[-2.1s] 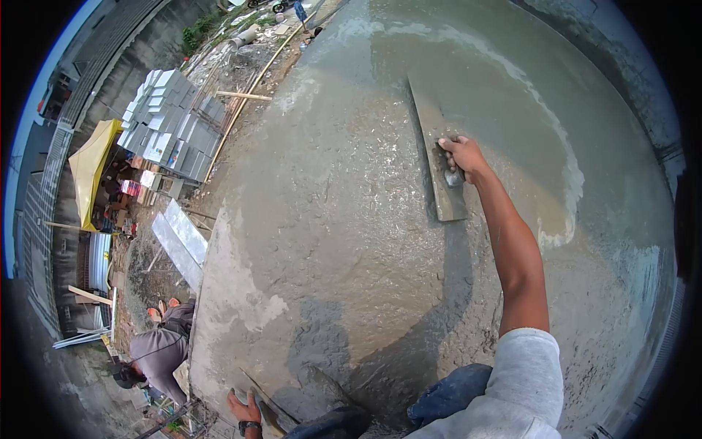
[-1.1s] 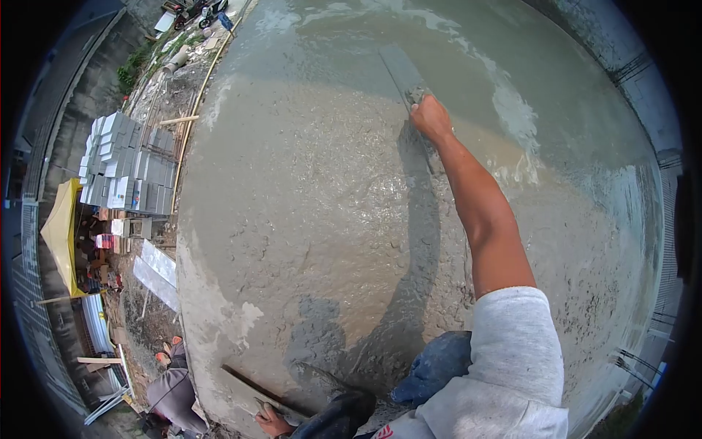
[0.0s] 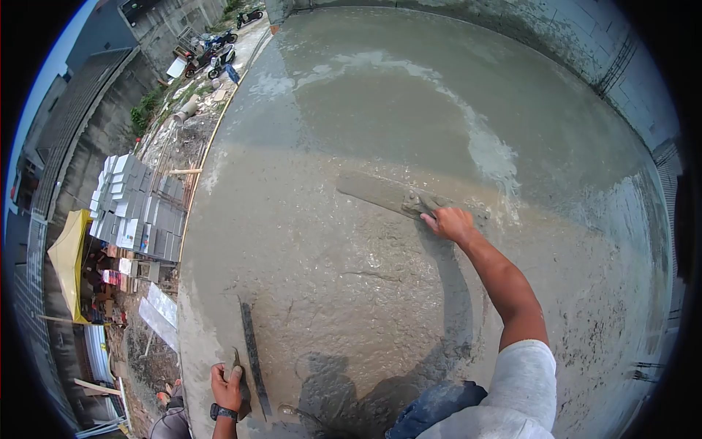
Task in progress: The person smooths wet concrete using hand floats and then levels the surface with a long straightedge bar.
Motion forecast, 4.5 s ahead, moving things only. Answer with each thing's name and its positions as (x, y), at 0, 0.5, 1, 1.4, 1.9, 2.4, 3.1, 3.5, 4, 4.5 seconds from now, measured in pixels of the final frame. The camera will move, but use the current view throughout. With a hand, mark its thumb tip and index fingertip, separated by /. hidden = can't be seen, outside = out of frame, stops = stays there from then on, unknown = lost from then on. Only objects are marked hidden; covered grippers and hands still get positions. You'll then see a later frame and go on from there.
long grey hand float with cement-coated handle: (410, 201) (342, 232) (406, 145) (461, 238) (400, 155) (265, 239) (400, 147) (514, 238) (542, 423) (513, 420)
long hand float with yellow wooden handle: (235, 353) (239, 369) (241, 375) (243, 385) (253, 389) (249, 392) (247, 393) (246, 375) (302, 298) (350, 288)
left hand: (236, 370)/(227, 367) (244, 385)/(236, 383) (247, 391)/(238, 389) (248, 400)/(239, 399) (257, 405)/(247, 403) (256, 413)/(246, 411) (255, 413)/(245, 412) (244, 392)/(242, 383) (288, 315)/(279, 308) (341, 309)/(330, 299)
right hand: (424, 219)/(435, 220) (362, 239)/(369, 233) (409, 160)/(416, 160) (475, 229)/(471, 236) (404, 148)/(401, 153) (287, 246)/(291, 238) (393, 145)/(401, 149) (513, 236)/(518, 242) (537, 418)/(536, 422) (513, 409)/(511, 413)

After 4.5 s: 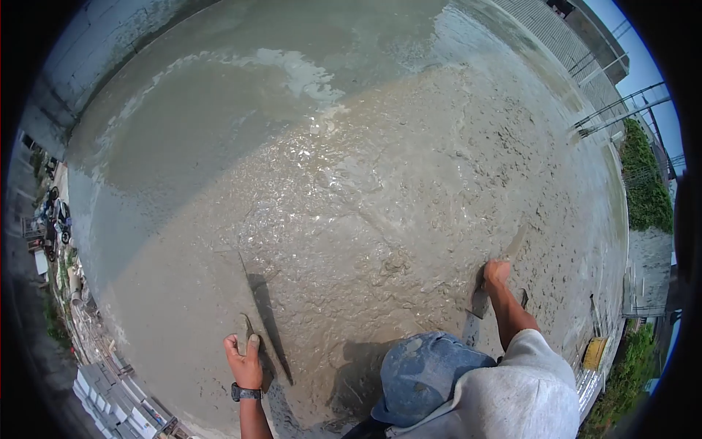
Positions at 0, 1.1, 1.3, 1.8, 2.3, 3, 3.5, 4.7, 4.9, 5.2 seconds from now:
long grey hand float with cement-coated handle: (503, 267) (350, 123) (447, 152) (528, 268) (476, 167) (366, 120) (324, 220) (537, 148) (488, 74) (358, 48)
long hand float with yellow wooden handle: (244, 318) (234, 317) (226, 328) (239, 314) (243, 322) (254, 311) (232, 333) (181, 394) (192, 329) (312, 257)
left hand: (253, 339)/(241, 339) (246, 344)/(231, 342) (242, 353)/(227, 351) (252, 339)/(236, 337) (256, 345)/(240, 345) (266, 338)/(248, 335) (245, 356)/(232, 354) (192, 420)/(169, 420) (201, 354)/(188, 374) (329, 261)/(322, 299)
right hand: (493, 260)/(496, 264) (346, 130)/(356, 121) (441, 154)/(447, 150) (530, 258)/(530, 262) (475, 164)/(479, 171) (363, 116)/(370, 118) (351, 231)/(350, 217) (551, 155)/(549, 150) (513, 82)/(510, 81) (404, 44)/(408, 49)

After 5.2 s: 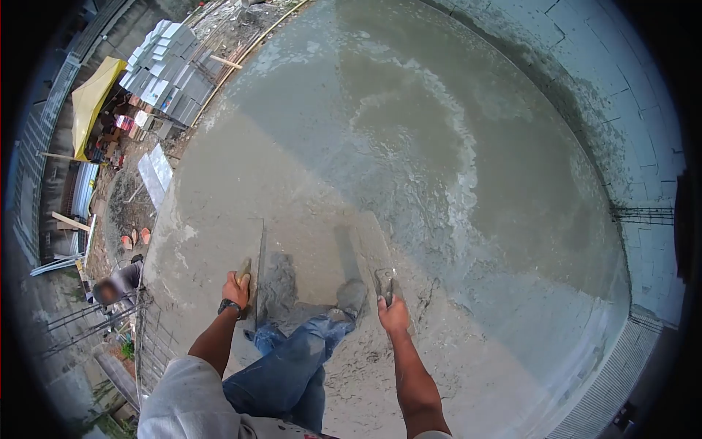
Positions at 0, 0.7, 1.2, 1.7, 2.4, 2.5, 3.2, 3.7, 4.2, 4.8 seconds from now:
long grey hand float with cement-coated handle: (381, 269) (352, 269) (393, 195) (464, 137) (531, 257) (531, 257) (453, 143) (366, 212) (363, 162) (417, 249)
long hand float with yellow wooden handle: (250, 269) (285, 257) (347, 186) (365, 184) (371, 184) (370, 186) (341, 209) (312, 233) (295, 229) (344, 252)
left hand: (247, 276)/(238, 274) (284, 262)/(281, 272) (346, 194)/(341, 197) (361, 194)/(357, 194) (368, 192)/(362, 192) (367, 193)/(360, 194) (341, 214)/(329, 215) (309, 240)/(301, 244) (293, 236)/(289, 239) (345, 257)/(339, 260)
right hand: (380, 299)/(388, 301) (365, 282)/(361, 282) (402, 208)/(399, 209) (465, 146)/(466, 145) (538, 254)/(536, 255) (538, 255)/(536, 255) (457, 143)/(457, 145) (378, 211)/(376, 206) (367, 162)/(369, 162) (409, 266)/(414, 270)

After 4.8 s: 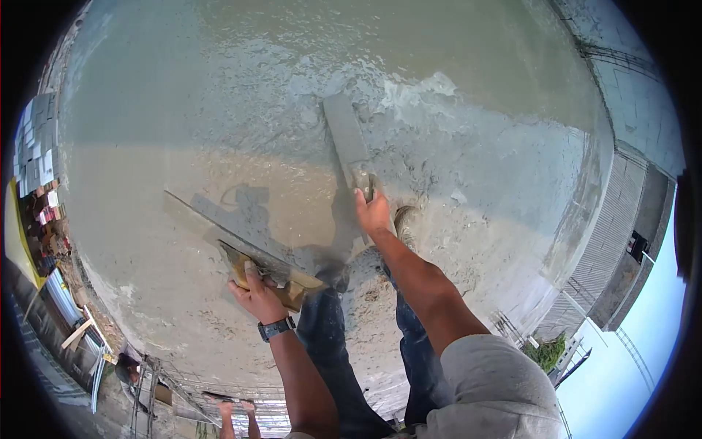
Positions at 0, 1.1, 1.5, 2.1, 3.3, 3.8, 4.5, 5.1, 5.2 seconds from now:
long grey hand float with cement-coated handle: (355, 165) (497, 255) (512, 272) (357, 354) (299, 341) (316, 346) (306, 349) (318, 280) (335, 267)
long hand float with yellow wooden handle: (244, 255) (415, 360) (407, 360) (343, 393) (329, 392) (328, 376) stops
left hand: (247, 264)/(245, 268) (417, 370)/(409, 368) (413, 366)/(405, 365) (353, 393)/(351, 394) (334, 395)/(329, 396) (333, 379)/(327, 382) (328, 384)/(323, 386) (332, 384)/(327, 387) (334, 384)/(329, 387)
right hand: (355, 195)/(365, 196) (496, 258)/(497, 257) (516, 273)/(514, 272) (368, 364)/(372, 347) (306, 345)/(302, 333) (321, 345)/(318, 337) (301, 354)/(298, 346) (320, 277)/(322, 271) (335, 262)/(337, 258)

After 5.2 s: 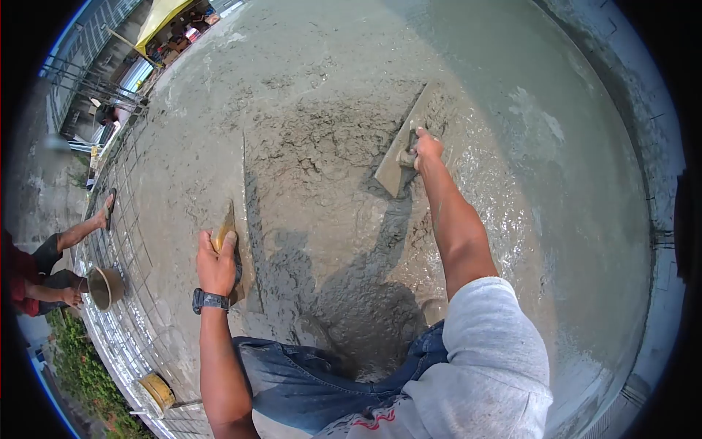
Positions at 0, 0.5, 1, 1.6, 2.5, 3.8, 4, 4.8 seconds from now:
long grey hand float with cement-coated handle: (407, 140) (396, 176) (448, 159) (345, 215) (417, 199) (551, 310) (554, 261) (465, 117)
long hand float with yellow wooden handle: (233, 217) (260, 218) (261, 218) (246, 236) (311, 206) (363, 205) (362, 207) (324, 246)
left hand: (229, 236)/(217, 236) (255, 235)/(244, 234) (255, 236)/(249, 236) (239, 244)/(233, 252) (303, 217)/(295, 218) (353, 219)/(346, 214) (355, 224)/(344, 218) (319, 270)/(310, 265)
right hand: (417, 127)/(418, 134) (408, 177)/(414, 173) (452, 177)/(457, 180) (350, 214)/(357, 212) (432, 204)/(424, 204) (561, 311)/(558, 309) (564, 262)/(560, 262) (470, 130)/(469, 127)

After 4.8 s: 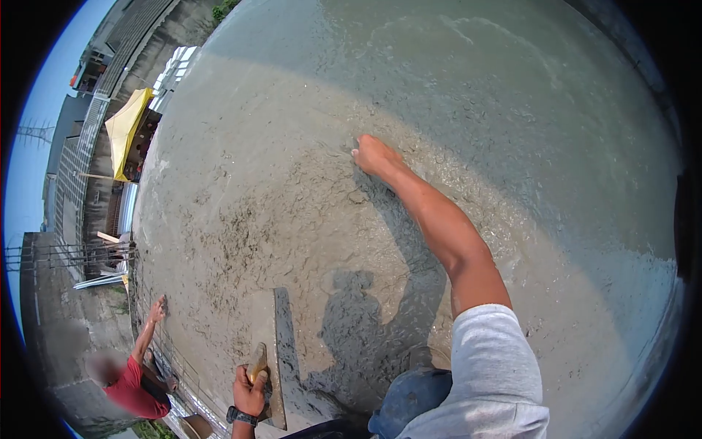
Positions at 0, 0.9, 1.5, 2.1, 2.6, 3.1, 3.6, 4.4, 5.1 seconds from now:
long grey hand float with cement-coated handle: (351, 140) (586, 229) (401, 232) (381, 250) (234, 318) (230, 242) (425, 228) (441, 254) (535, 426)
long hand float with yellow wooden handle: (263, 353) (297, 311) (278, 284) (204, 303) (187, 319) (217, 296) (226, 286) (322, 272) (351, 286)
left hand: (264, 375)/(257, 372) (289, 332)/(282, 331) (276, 304)/(271, 302) (214, 320)/(210, 317) (195, 328)/(192, 325) (221, 316)/(217, 309) (229, 306)/(223, 301) (318, 285)/(312, 277) (356, 296)/(348, 288)
right hand: (364, 152)/(365, 147) (593, 225)/(589, 229) (414, 257)/(427, 256) (393, 264)/(400, 247) (257, 333)/(261, 327) (247, 255)/(253, 255) (433, 224)/(432, 228) (437, 275)/(445, 275) outside/(542, 432)

